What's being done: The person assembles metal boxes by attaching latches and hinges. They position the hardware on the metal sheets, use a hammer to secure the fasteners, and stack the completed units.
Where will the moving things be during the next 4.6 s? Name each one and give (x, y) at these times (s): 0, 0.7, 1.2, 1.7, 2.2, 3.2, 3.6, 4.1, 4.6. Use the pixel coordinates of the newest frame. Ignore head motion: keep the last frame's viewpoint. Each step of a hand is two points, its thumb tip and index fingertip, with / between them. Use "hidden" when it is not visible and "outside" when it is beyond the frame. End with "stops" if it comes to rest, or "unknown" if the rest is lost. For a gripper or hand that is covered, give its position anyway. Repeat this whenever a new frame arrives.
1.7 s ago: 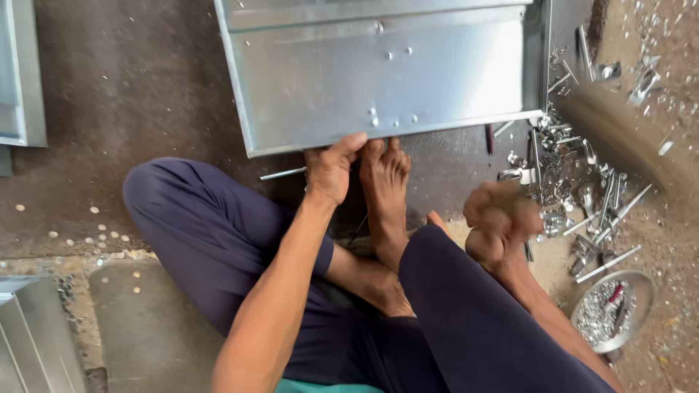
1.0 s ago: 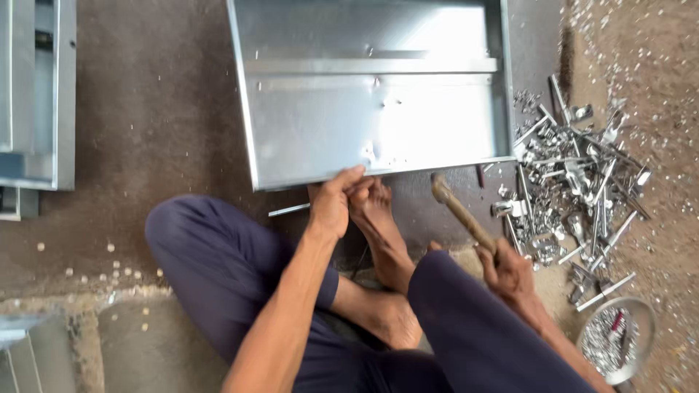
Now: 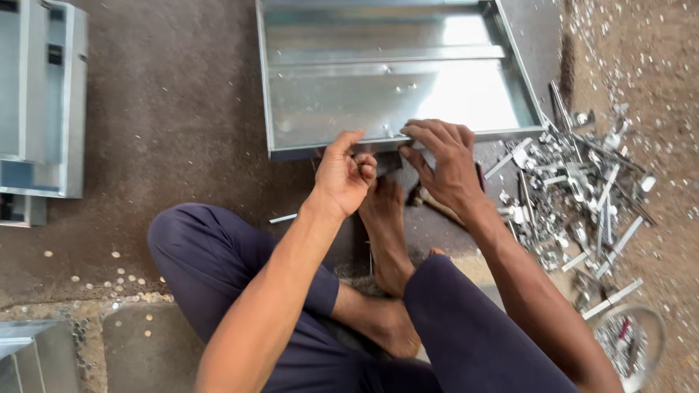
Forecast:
silver sheet-metal door panel: (393, 68) (389, 73) (381, 75) (386, 81) (383, 67) (333, 134) (383, 112) (405, 127) (397, 112)
wooden-handled hammer: (441, 206) (441, 206) (445, 174) (437, 154) (603, 242) (502, 241) stops
steel sliding bolt latch: (285, 218) (285, 218) (285, 218) (285, 218) (285, 218) hidden hidden (289, 161) (324, 120)
left hand: (358, 134)/(364, 142) (319, 113)/(288, 109) (313, 131)/(293, 119) (312, 127)/(291, 117) (306, 125)/(290, 114) (238, 80)/(257, 101) (336, 200)/(332, 190) (283, 170)/(286, 158) (331, 117)/(326, 102)
right hand: (405, 155)/(416, 130) (479, 237)/(483, 237) (460, 242)/(455, 228) (460, 206)/(460, 219) (481, 209)/(474, 208) (470, 186)/(425, 191) (529, 89)/(503, 103) (492, 175)/(495, 194) (507, 102)/(504, 103)

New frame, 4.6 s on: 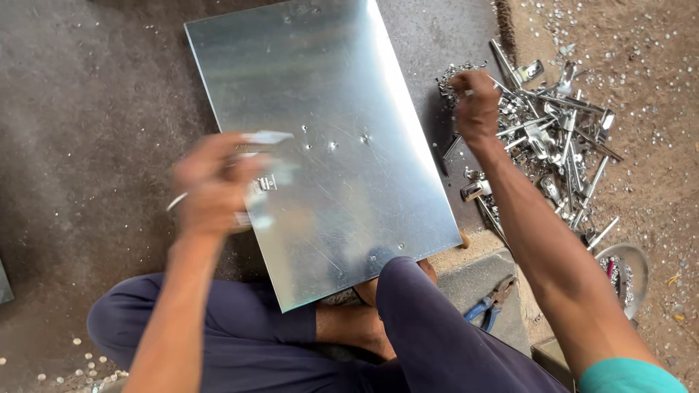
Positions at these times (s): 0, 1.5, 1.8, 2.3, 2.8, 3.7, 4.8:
silver sheet-metal door panel: (322, 142) (322, 142) (322, 142) (322, 142) (322, 142) (322, 142) (485, 132)
steel sliding bolt latch: (246, 175) (300, 144) (299, 141) (296, 140) (298, 144) (291, 154) hidden
left hand: (257, 161)/(248, 144) (315, 146)/(310, 139) (313, 139)/(314, 137) (317, 140)/(314, 135) (313, 140)/(314, 130) (281, 167)/(242, 143) (502, 207)/(568, 188)
right hand: (451, 86)/(449, 86) (349, 107)/(344, 102) (319, 118)/(321, 117) (321, 118)/(323, 114) (334, 138)/(330, 135) (334, 136)/(335, 119) (421, 185)/(421, 162)

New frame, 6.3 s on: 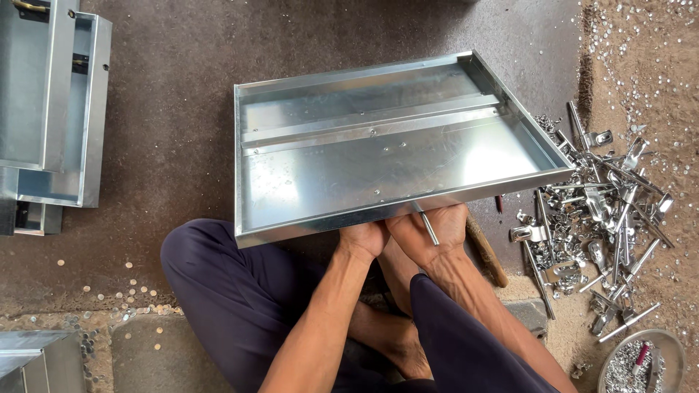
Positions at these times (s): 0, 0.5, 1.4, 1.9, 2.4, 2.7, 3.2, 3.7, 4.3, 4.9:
silver sheet-metal door panel: (388, 142) (387, 140) (355, 93) (355, 116) (352, 120) (356, 120) (353, 113) (357, 114) (403, 118) (400, 109)
wooden-handled hammer: (482, 248) (482, 248) (482, 235) (482, 231) (417, 188) (423, 158) (414, 171) (473, 151) (525, 138) (448, 154)
steel sliding bolt latch: (428, 226) (428, 225) (375, 183) (385, 227) (383, 222) (385, 225) (380, 218) (385, 221) (423, 226) (420, 207)
left hand: (360, 183)/(375, 179) (347, 174)/(372, 166) (330, 125)/(345, 120) (345, 179)/(357, 172) (348, 168)/(360, 163) (348, 165)/(360, 161) (343, 157)/(356, 154) (349, 164)/(363, 161) (375, 181)/(389, 178) (367, 185)/(418, 153)
right hand: (443, 177)/(409, 169) (437, 188)/(409, 179) (400, 158)/(409, 138) (486, 262)/(498, 254) (442, 243)/(439, 238) (441, 209)/(439, 227) (437, 205)/(436, 220) (482, 206)/(476, 214) (483, 204)/(503, 199) (465, 206)/(456, 225)

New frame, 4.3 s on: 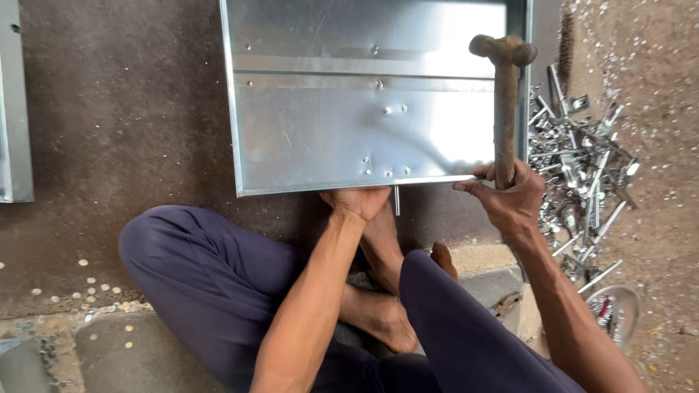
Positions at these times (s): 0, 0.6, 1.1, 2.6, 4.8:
silver sheet-metal door panel: (377, 83) (373, 71) (375, 85) outside hidden
wooden-handled hammer: (505, 109) (424, 123) hidden (359, 137) (359, 137)
steel sliding bolt latch: (396, 200) (398, 184) (398, 184) hidden hidden
left hand: (347, 154)/(362, 151) (340, 160)/(395, 125) (340, 160)/(391, 130) unknown
right hand: (461, 180)/(480, 174) (445, 184)/(434, 202) (479, 201)/(460, 204) outside unknown

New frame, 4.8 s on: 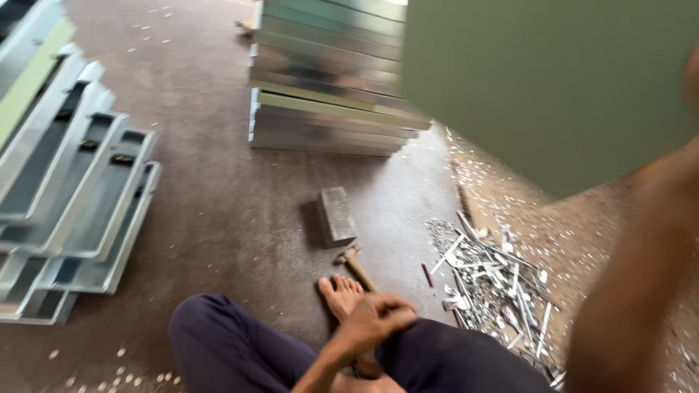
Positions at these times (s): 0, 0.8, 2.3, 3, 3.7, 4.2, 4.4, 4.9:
wooden-handled hammer: (362, 274) (362, 274) (362, 274) (443, 341) (489, 381) (509, 376) (498, 360) (494, 373)
pale green metal door panel: (552, 76) (374, 202) (386, 227) stops
small steel latch staple: hidden hidden (491, 294) (469, 303) (484, 312) (483, 316) (483, 312) (497, 314)
left hand: (410, 313)/(414, 311) (335, 195)/(333, 191) (479, 316)/(464, 291) (457, 301)/(455, 300) (470, 320)/(472, 313) (472, 323)/(471, 310) (470, 320)/(469, 312) (490, 328)/(493, 319)
right hand: outside (350, 228)/(359, 199) (500, 300)/(499, 295) (462, 326)/(474, 314) outside outside (515, 391)/outside (548, 363)/(553, 362)

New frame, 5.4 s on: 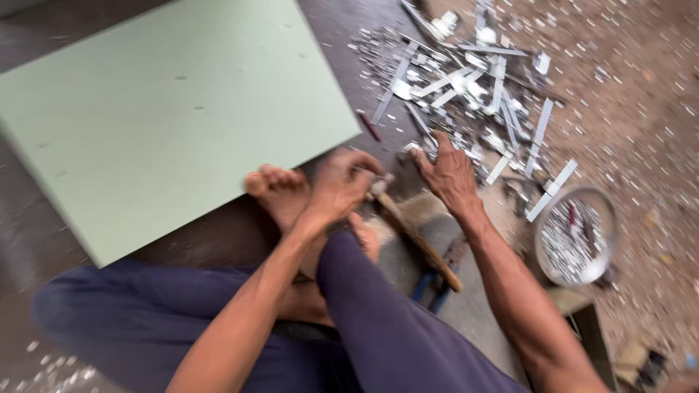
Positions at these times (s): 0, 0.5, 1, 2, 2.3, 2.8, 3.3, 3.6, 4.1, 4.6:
pale green metal door panel: (175, 115) (150, 112) (108, 148) stops
steel sliding bolt latch: hidden (430, 137) (268, 144) (227, 216) (238, 218) (199, 145) (212, 186) (212, 183) (212, 180) (220, 183)
small steel bolt bracket: hidden (170, 169) (176, 172) (235, 234) (244, 233) (188, 155) (222, 202) (226, 198) (224, 193) (231, 196)
small steel bolt bracket: hidden (140, 135) (140, 135) (181, 146) (214, 187) (193, 122) (192, 173) (192, 173) (192, 173) (199, 167)
small steel latch staple: (290, 173) (149, 169) (149, 169) (149, 169) (149, 169) hidden hidden hidden hidden hidden
left hand: (366, 175)/(372, 170) (62, 177)/(11, 174) (181, 177)/(175, 161) (169, 147)/(176, 143) (200, 186)/(207, 181) (215, 196)/(222, 183) (209, 217)/(198, 202) (214, 212)/(206, 202) (212, 210)/(203, 200) (204, 161)/(174, 153)
right hand: (412, 151)/(431, 137) (433, 145)/(448, 136) (279, 171)/(274, 177) (248, 205)/(256, 222) (263, 208)/(259, 215) (231, 168)/(216, 157) (235, 174)/(235, 164) (238, 179)/(232, 164) (253, 182)/(236, 166) (264, 180)/(237, 168)

